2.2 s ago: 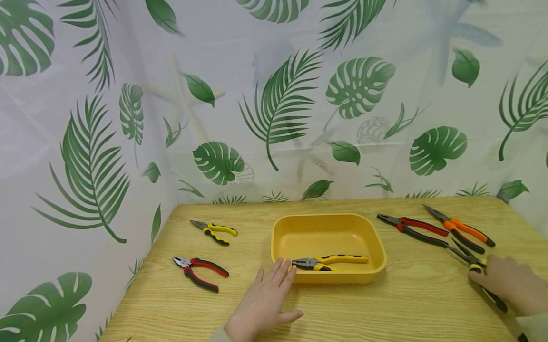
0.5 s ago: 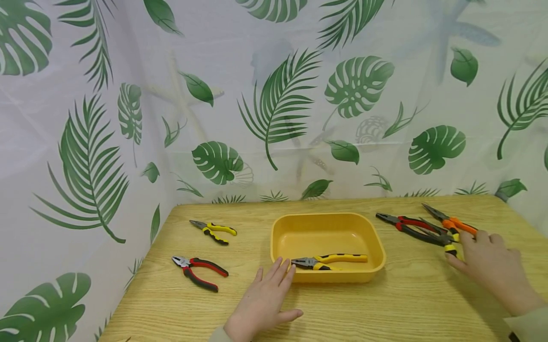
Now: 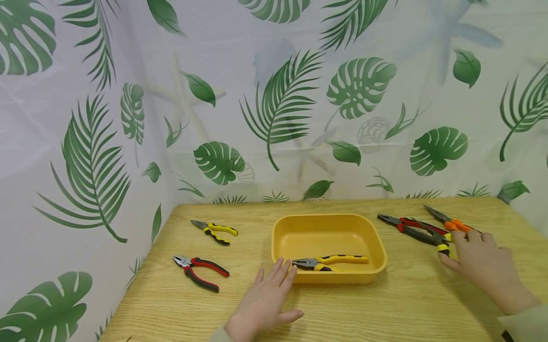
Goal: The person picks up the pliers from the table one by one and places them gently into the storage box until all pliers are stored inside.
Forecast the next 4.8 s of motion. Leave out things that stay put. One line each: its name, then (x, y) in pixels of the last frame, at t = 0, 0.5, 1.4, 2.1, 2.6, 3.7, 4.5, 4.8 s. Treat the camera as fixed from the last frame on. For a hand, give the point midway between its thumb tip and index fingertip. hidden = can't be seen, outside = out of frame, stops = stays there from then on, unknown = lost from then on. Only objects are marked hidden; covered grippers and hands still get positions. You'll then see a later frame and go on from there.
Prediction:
yellow and black needle-nose pliers: (444, 242) (433, 240) (413, 236) (394, 233) (379, 232) (347, 232) (335, 235) (328, 234)
right hand: (440, 243) (426, 238) (409, 233) (393, 230) (380, 229) (350, 230) (339, 233) (335, 232)

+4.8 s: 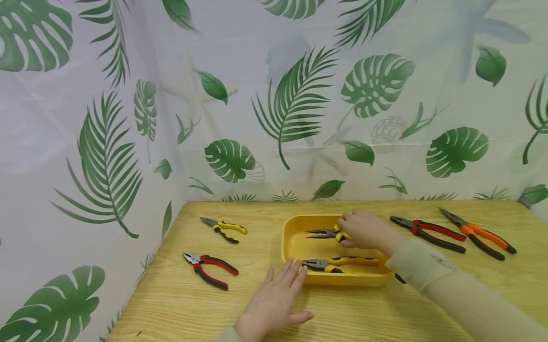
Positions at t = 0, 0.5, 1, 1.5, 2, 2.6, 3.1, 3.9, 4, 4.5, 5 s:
yellow and black needle-nose pliers: (339, 235) (333, 236) (324, 235) (323, 244) (321, 246) stops
right hand: (346, 234) (338, 233) (331, 232) (331, 241) (328, 243) stops

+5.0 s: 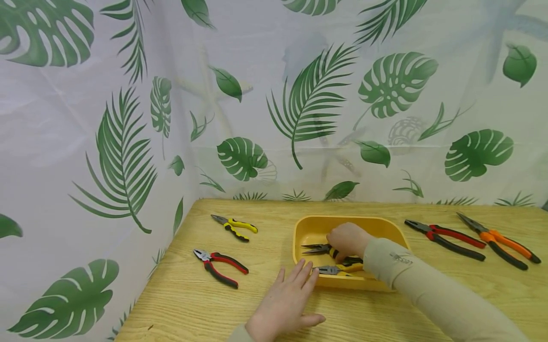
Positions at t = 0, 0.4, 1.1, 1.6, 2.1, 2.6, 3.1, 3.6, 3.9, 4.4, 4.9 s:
right hand: (341, 248) (342, 247) (337, 238) (340, 232) (343, 230) (347, 234) (354, 236) (365, 236) (374, 234) (389, 230) (406, 228)

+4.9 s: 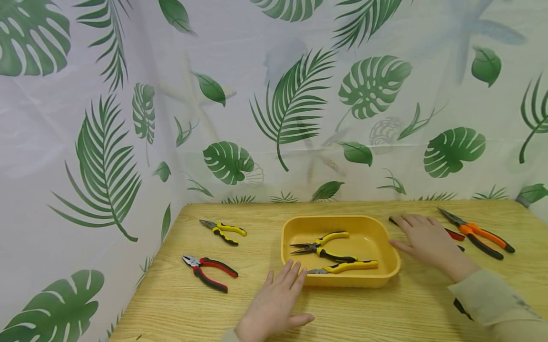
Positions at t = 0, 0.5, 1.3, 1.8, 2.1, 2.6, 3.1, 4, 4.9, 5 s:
large red and black combination pliers: (426, 232) (426, 232) (423, 231) (421, 231) (421, 231) (422, 232) (422, 237) (422, 242) stops
right hand: (389, 224) (397, 223) (402, 220) (403, 222) (402, 224) (405, 226) (405, 233) (406, 237) (414, 239) (415, 239)

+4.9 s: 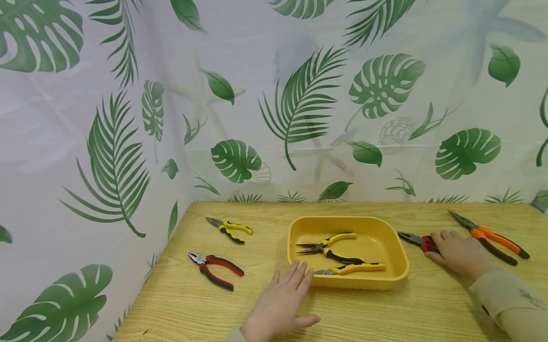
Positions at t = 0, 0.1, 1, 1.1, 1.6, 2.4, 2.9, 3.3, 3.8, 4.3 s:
large red and black combination pliers: (434, 245) (434, 245) (435, 247) (435, 247) (435, 248) (434, 245) (434, 242) (434, 239) (425, 239) (405, 240)
right hand: (423, 242) (424, 242) (427, 245) (427, 246) (426, 245) (427, 243) (428, 240) (429, 237) (419, 234) (400, 235)

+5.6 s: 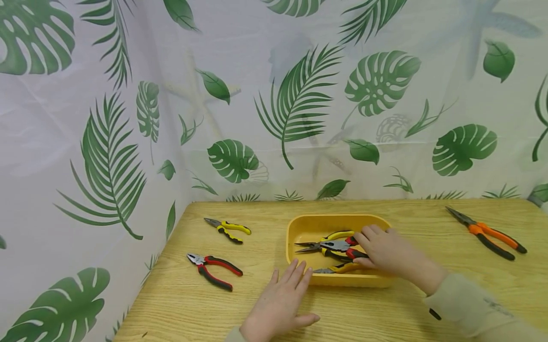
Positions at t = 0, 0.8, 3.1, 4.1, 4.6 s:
large red and black combination pliers: (357, 249) (347, 257) (343, 264) stops
right hand: (357, 244) (346, 251) (344, 257) (342, 256) (341, 250)

